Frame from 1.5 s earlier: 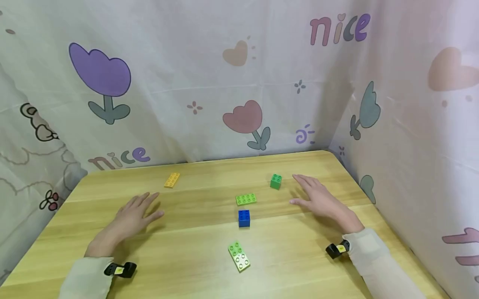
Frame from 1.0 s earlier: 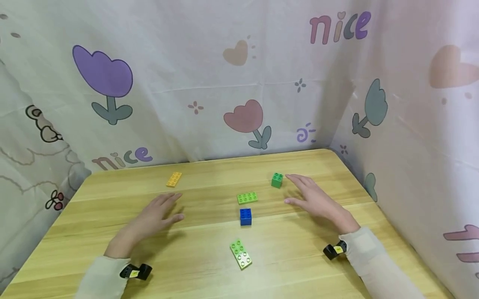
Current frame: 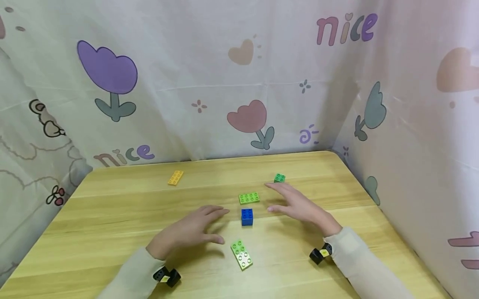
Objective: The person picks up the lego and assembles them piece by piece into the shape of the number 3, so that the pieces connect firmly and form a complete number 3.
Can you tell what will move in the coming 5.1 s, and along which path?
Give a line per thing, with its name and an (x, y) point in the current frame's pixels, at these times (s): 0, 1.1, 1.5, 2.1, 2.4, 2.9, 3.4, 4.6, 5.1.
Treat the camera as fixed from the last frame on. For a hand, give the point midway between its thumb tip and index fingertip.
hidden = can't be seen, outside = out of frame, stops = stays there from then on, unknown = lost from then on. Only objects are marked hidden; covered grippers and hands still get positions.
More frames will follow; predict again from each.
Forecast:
lime green flat lego plate: (242, 255) (242, 255) (242, 257) (242, 254) (241, 249) (239, 241) (238, 236) stops
blue square lego brick: (247, 217) (247, 217) (247, 217) (247, 219) (247, 219) (248, 216) (247, 215) (243, 228) (242, 230)
left hand: (221, 227) (237, 257) (238, 260) (237, 258) (236, 253) (234, 246) (232, 240) stops
right hand: (263, 197) (241, 219) (240, 218) (241, 219) (241, 218) (243, 215) (243, 214) (237, 229) (236, 231)

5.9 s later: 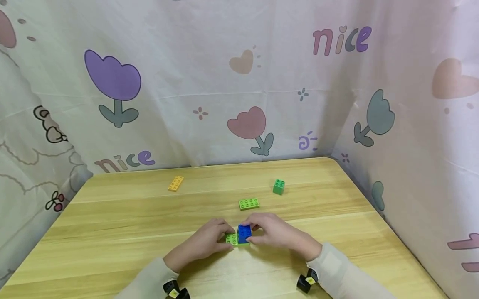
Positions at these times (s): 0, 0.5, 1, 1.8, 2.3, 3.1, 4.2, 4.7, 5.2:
left hand: (229, 244) (230, 243) (230, 243) (230, 244) (230, 243) (230, 246) (229, 244) (228, 241) (229, 218)

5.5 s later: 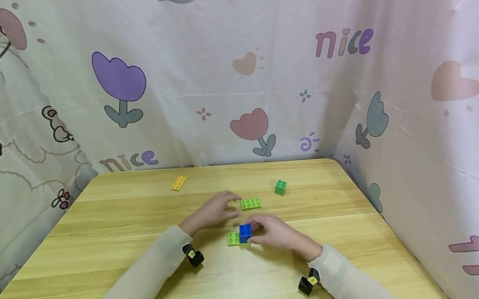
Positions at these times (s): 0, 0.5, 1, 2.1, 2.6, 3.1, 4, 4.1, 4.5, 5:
lime green flat lego plate: (251, 203) (251, 203) (251, 203) (249, 201) (244, 197) (240, 198) (235, 212) (235, 214) (237, 221) (239, 226)
left hand: (236, 208) (244, 204) (249, 205) (246, 204) (242, 201) (238, 201) (234, 214) (234, 217) (236, 225) (239, 230)

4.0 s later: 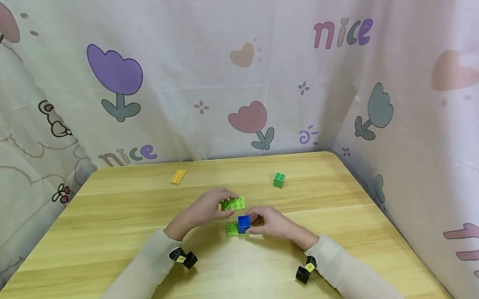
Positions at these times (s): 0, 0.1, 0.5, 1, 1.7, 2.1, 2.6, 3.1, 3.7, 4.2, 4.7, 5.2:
lime green flat lego plate: (234, 204) (233, 206) (235, 213) (237, 219) stops
left hand: (232, 207) (233, 209) (234, 218) (237, 223) (242, 223) (241, 225) (241, 226) (243, 226) (242, 226) stops
right hand: (240, 229) (240, 229) (240, 229) (240, 231) (240, 230) (239, 230) (239, 230) (240, 231) (240, 231) (240, 232) (241, 228) (250, 211)

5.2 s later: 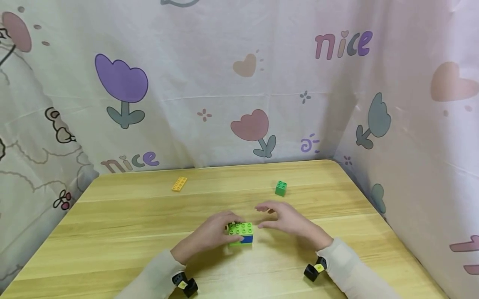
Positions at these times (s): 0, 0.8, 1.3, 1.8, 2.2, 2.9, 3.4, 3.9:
right hand: (252, 218) (269, 196) (273, 190) (273, 188) (273, 185) (274, 185) (273, 188) (270, 190)

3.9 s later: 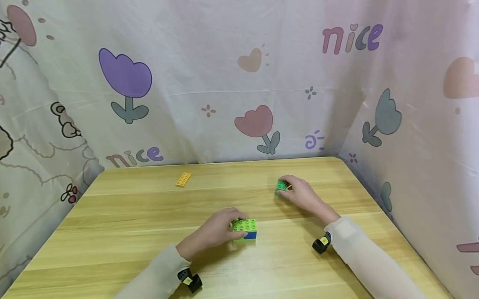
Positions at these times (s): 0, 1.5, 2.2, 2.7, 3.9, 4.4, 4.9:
dark green square lego brick: (281, 189) (267, 201) (258, 212) (254, 219) stops
right hand: (274, 187) (260, 202) (250, 214) (244, 220) stops

